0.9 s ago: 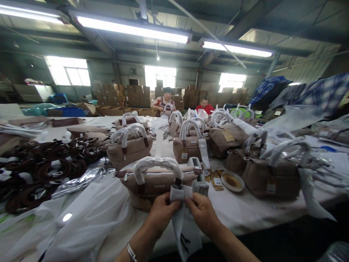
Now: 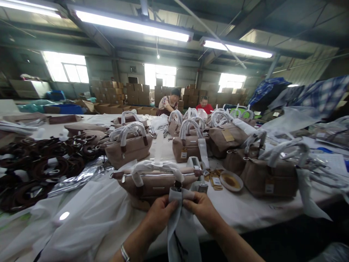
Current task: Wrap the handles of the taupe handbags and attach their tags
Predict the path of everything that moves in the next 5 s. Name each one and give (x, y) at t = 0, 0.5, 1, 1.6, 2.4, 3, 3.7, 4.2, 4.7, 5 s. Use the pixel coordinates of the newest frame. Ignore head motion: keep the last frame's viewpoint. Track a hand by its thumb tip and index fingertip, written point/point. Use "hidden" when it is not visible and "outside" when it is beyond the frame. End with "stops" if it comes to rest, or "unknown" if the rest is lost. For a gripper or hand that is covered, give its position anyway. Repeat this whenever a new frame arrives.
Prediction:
white protective wrapping sheet: (182, 224) (183, 224) (177, 226) (172, 229) (171, 224) (170, 217) (170, 221) (168, 227) (170, 227) (170, 224)
left hand: (182, 201)/(184, 201) (183, 198)/(182, 199) (182, 203)/(182, 198) (179, 199)/(178, 201) (178, 200)/(177, 205) (177, 195)/(176, 199) (177, 194)/(177, 198) (175, 195)/(177, 198) (174, 195)/(177, 199) (174, 194)/(177, 194)
right hand: (182, 202)/(180, 203) (185, 198)/(187, 205) (184, 208)/(175, 203) (185, 203)/(178, 198) (186, 190)/(185, 197) (206, 180)/(204, 184) (206, 202)/(206, 208) (173, 192)/(173, 198) (169, 187)/(177, 196) (173, 189)/(176, 196)

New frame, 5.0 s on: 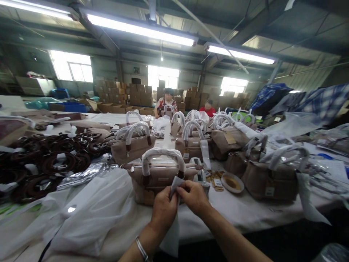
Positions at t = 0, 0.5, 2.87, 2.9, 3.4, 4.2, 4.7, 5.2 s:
white protective wrapping sheet: (174, 218) (175, 214) hidden hidden hidden (173, 210) (174, 211) (170, 214)
taupe handbag with wrapped handles: (162, 180) (162, 181) (161, 181) (161, 181) (161, 181) (161, 181) (163, 182) (162, 189)

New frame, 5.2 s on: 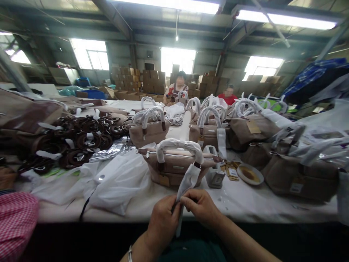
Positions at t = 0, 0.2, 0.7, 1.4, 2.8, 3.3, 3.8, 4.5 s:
white protective wrapping sheet: (184, 192) (184, 190) (184, 188) (182, 187) (184, 178) (184, 176) (185, 192) (185, 196)
left hand: (181, 201)/(185, 205) (181, 202)/(185, 205) (180, 199)/(185, 197) (178, 196)/(182, 203) unknown
right hand: (181, 199)/(184, 209) (180, 196)/(184, 206) (182, 201)/(177, 202) (179, 196)/(171, 192) (177, 196)/(178, 194) (177, 191)/(175, 174) (181, 193)/(180, 191) (182, 195)/(180, 192)

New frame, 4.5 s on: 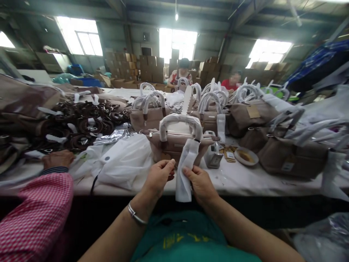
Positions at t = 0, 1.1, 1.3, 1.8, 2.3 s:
left hand: (176, 160)/(174, 166) (185, 167)/(184, 169) (185, 165)/(184, 167) (183, 166)/(180, 168) (188, 179)/(186, 180)

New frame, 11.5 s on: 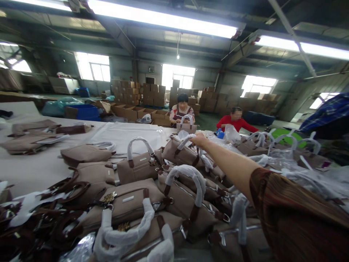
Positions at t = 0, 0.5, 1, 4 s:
taupe handbag with wrapped handles: (180, 153) (190, 108) outside outside
right hand: (190, 141)/(191, 141) (238, 43)/(243, 45) unknown

